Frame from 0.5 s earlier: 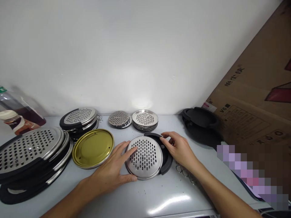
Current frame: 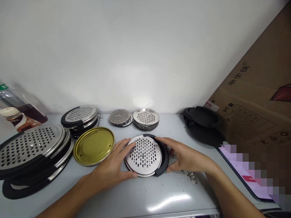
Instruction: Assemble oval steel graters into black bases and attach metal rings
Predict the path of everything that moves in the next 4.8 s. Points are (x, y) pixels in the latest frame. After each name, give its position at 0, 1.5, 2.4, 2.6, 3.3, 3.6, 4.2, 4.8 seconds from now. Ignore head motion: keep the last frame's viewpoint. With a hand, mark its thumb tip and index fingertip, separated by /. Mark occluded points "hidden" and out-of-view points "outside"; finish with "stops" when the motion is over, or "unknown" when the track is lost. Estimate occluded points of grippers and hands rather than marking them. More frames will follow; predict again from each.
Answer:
perforated steel grater case: (143, 156) (148, 132) hidden hidden hidden hidden hidden hidden
black plastic base: (164, 157) (145, 152) (145, 165) stops
metal wire hook: hidden hidden hidden hidden hidden hidden (176, 146) (171, 141)
left hand: (134, 174)/(135, 144) (126, 144)/(125, 134) (133, 144)/(133, 139) (133, 145)/(133, 140) (134, 151)/(137, 143) (147, 153)/(152, 151) (184, 172)/(180, 166) (172, 160)/(174, 159)
right hand: (169, 172)/(156, 137) (163, 151)/(162, 160) (160, 163)/(153, 144) (172, 150)/(167, 141) (185, 150)/(180, 145) (175, 145)/(173, 145) (177, 146)/(175, 147) (174, 141)/(167, 138)

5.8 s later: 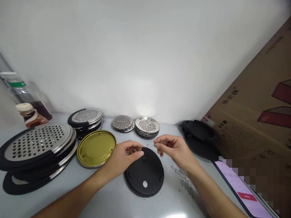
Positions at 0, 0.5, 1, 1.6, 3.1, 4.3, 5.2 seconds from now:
small metal ring: (142, 150) (145, 157) (146, 162) (146, 153) (146, 156) (145, 157) (144, 160)
metal wire hook: (151, 145) (148, 158) (148, 162) (149, 153) (149, 156) (148, 158) (147, 160)
left hand: (143, 151)/(144, 148) (143, 157)/(147, 157) (143, 160)/(149, 161) (144, 154)/(145, 149) (147, 158)/(149, 153) (146, 156)/(149, 153) (148, 159)/(149, 158)
right hand: (158, 144)/(157, 143) (149, 158)/(147, 158) (149, 163)/(148, 170) (154, 155)/(150, 155) (154, 160)/(149, 154) (151, 159)/(150, 163) (153, 165)/(148, 163)

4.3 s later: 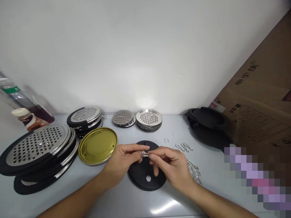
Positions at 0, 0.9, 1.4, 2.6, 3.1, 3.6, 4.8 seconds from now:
small metal ring: (144, 154) (143, 156) (143, 153) (151, 140) (147, 141) stops
metal wire hook: (147, 154) (147, 157) (147, 154) (155, 140) (151, 142) hidden hidden
left hand: (145, 153)/(149, 149) (148, 156)/(149, 154) (140, 150)/(143, 149) (147, 139)/(152, 138) (143, 141)/(148, 141) (142, 142)/(147, 142) (142, 144)/(147, 141)
right hand: (151, 156)/(149, 159) (153, 162)/(147, 160) (156, 159)/(150, 155) (154, 143)/(151, 139) (154, 143)/(149, 143) stops

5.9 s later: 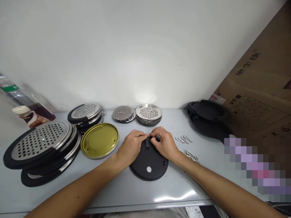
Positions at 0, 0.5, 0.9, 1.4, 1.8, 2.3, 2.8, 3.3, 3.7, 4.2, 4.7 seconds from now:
perforated steel grater case: hidden hidden hidden hidden hidden (182, 153) (161, 154) (164, 146) (150, 154) (82, 98) hidden
black plastic base: (149, 158) (149, 158) (150, 159) (152, 165) (153, 164) (172, 155) (160, 168) (163, 158) (143, 173) (80, 111) hidden
small metal ring: (147, 135) (148, 134) (151, 136) (157, 138) (155, 138) (169, 139) hidden hidden hidden hidden hidden
metal wire hook: (151, 136) (153, 133) (156, 137) (158, 133) (157, 134) (168, 131) (168, 124) (170, 124) (164, 128) hidden hidden
left hand: (144, 138)/(151, 138) (143, 137)/(148, 130) (146, 141)/(150, 141) (150, 145)/(153, 144) (148, 141)/(153, 141) (156, 152)/(155, 127) (146, 135)/(163, 140) (149, 141)/(150, 129) (151, 140)/(150, 136) (83, 86)/(85, 95) unknown
right hand: (154, 137)/(151, 139) (155, 134)/(151, 131) (160, 137)/(159, 139) (157, 130)/(164, 137) (160, 132)/(154, 133) (201, 154)/(167, 126) (183, 136)/(167, 118) (175, 124)/(165, 115) (166, 128)/(167, 132) (161, 129)/(164, 136) (155, 136)/(156, 142)

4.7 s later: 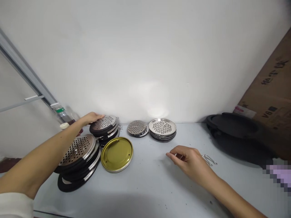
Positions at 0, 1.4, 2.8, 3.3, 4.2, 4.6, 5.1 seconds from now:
gold metal tray: (117, 154) (117, 147) (159, 175) (162, 182) stops
thin perforated steel disc: (137, 127) (137, 127) (137, 127) (137, 127) (137, 131) (137, 131) (156, 163)
right hand: (169, 153)/(171, 160) (169, 156)/(165, 156) (173, 154)/(168, 155) (172, 155)/(167, 156) (172, 155)/(167, 157) (171, 155)/(167, 157) (174, 147)/(170, 146)

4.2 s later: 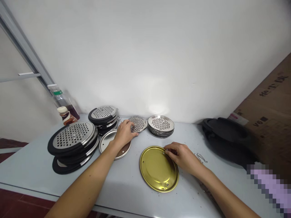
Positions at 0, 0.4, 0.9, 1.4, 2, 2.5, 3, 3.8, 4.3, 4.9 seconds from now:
thin perforated steel disc: (136, 124) (136, 124) (153, 156) (160, 168) (158, 170) (160, 171) (162, 172) (164, 174) (161, 165) (165, 173)
left hand: (137, 134)/(135, 126) (139, 132)/(135, 126) (151, 169)/(153, 154) (151, 183)/(155, 169) (147, 152)/(154, 149) (150, 157)/(153, 152) (157, 170)/(156, 156) (164, 194)/(172, 161) (161, 184)/(168, 154) (161, 191)/(171, 158)
right hand: (168, 150)/(163, 151) (168, 150)/(163, 152) (171, 143)/(167, 142) (168, 148)/(164, 146) (168, 150)/(164, 148) (171, 155)/(165, 155) (171, 154)/(164, 155) (171, 153)/(165, 154) (170, 150)/(165, 151) (168, 147)/(165, 148)

